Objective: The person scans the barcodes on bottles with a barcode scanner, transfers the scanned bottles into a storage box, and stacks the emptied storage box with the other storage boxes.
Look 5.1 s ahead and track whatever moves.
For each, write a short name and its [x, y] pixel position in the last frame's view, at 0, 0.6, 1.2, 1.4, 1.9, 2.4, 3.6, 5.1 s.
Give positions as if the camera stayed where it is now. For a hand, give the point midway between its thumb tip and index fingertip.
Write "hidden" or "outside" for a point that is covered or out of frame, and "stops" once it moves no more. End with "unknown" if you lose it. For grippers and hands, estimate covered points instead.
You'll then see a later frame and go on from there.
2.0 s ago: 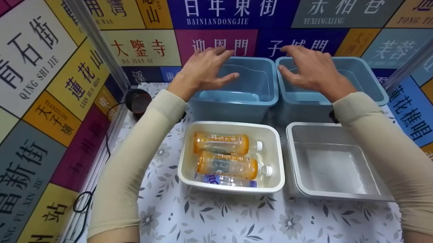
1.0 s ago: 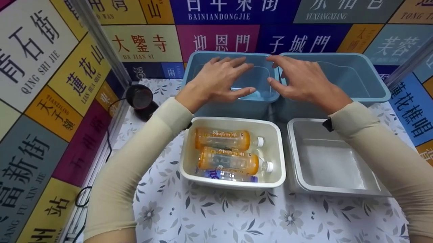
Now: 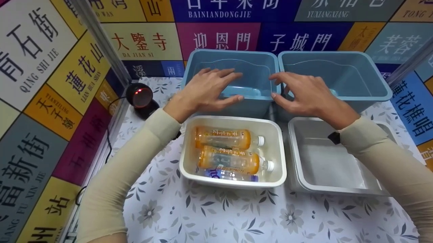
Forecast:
left hand: [246, 85] [244, 92] [244, 98] [244, 100] [245, 104] [248, 112] [246, 126] [237, 137]
right hand: [275, 86] [277, 97] [278, 106] [278, 109] [278, 113] [276, 117] [273, 125] [275, 127]

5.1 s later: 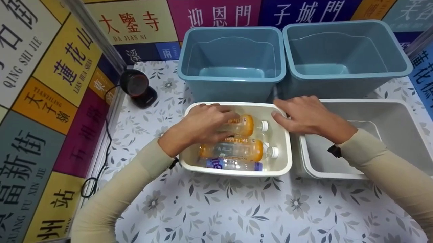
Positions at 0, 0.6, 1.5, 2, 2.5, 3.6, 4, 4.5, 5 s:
clear plastic bottle with orange label and white cap: [231, 125] [231, 125] [232, 124] [234, 120] [233, 114] [219, 91] [207, 86] [191, 82] [177, 80]
left hand: [239, 124] [238, 125] [237, 124] [239, 120] [237, 113] [223, 94] [212, 87] [197, 83] [184, 80]

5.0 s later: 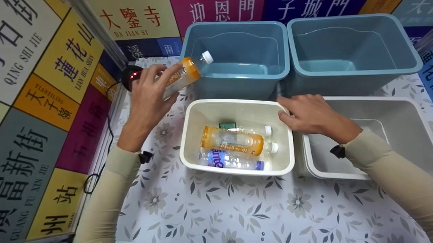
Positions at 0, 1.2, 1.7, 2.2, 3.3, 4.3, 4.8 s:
clear plastic bottle with orange label and white cap: [178, 77] [155, 74] [147, 73] [143, 73] [145, 69] [156, 64] [164, 59]
left hand: [185, 77] [162, 72] [154, 70] [150, 69] [151, 66] [161, 62] [171, 57]

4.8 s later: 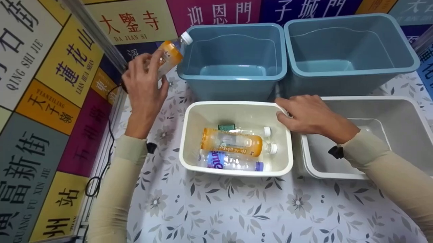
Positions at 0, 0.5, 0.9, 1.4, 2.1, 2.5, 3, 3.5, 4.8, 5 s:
clear plastic bottle with orange label and white cap: [162, 62] [170, 52] [177, 46] [185, 43] [200, 39] [204, 38] [212, 40] [223, 41] [228, 41] [228, 44]
left hand: [169, 60] [178, 50] [184, 44] [194, 43] [208, 37] [213, 35] [223, 40] [233, 41] [237, 41] [237, 44]

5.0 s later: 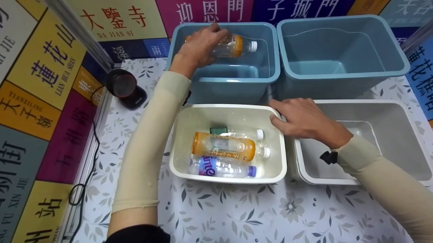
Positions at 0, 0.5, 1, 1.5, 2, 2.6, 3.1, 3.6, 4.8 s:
clear plastic bottle with orange label and white cap: [221, 46] [221, 76] stops
left hand: [229, 44] [229, 44] [230, 44] [228, 48] [227, 58] [226, 64] [226, 67] [230, 78] [234, 90]

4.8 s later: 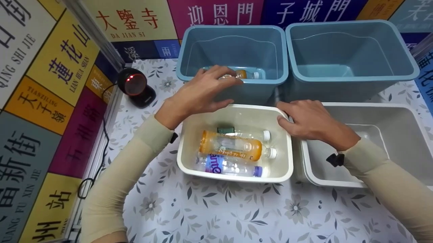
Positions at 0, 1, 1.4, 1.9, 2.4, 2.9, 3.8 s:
left hand: [242, 91] [246, 104] [247, 109] [248, 116] [248, 127] [245, 137] [252, 147]

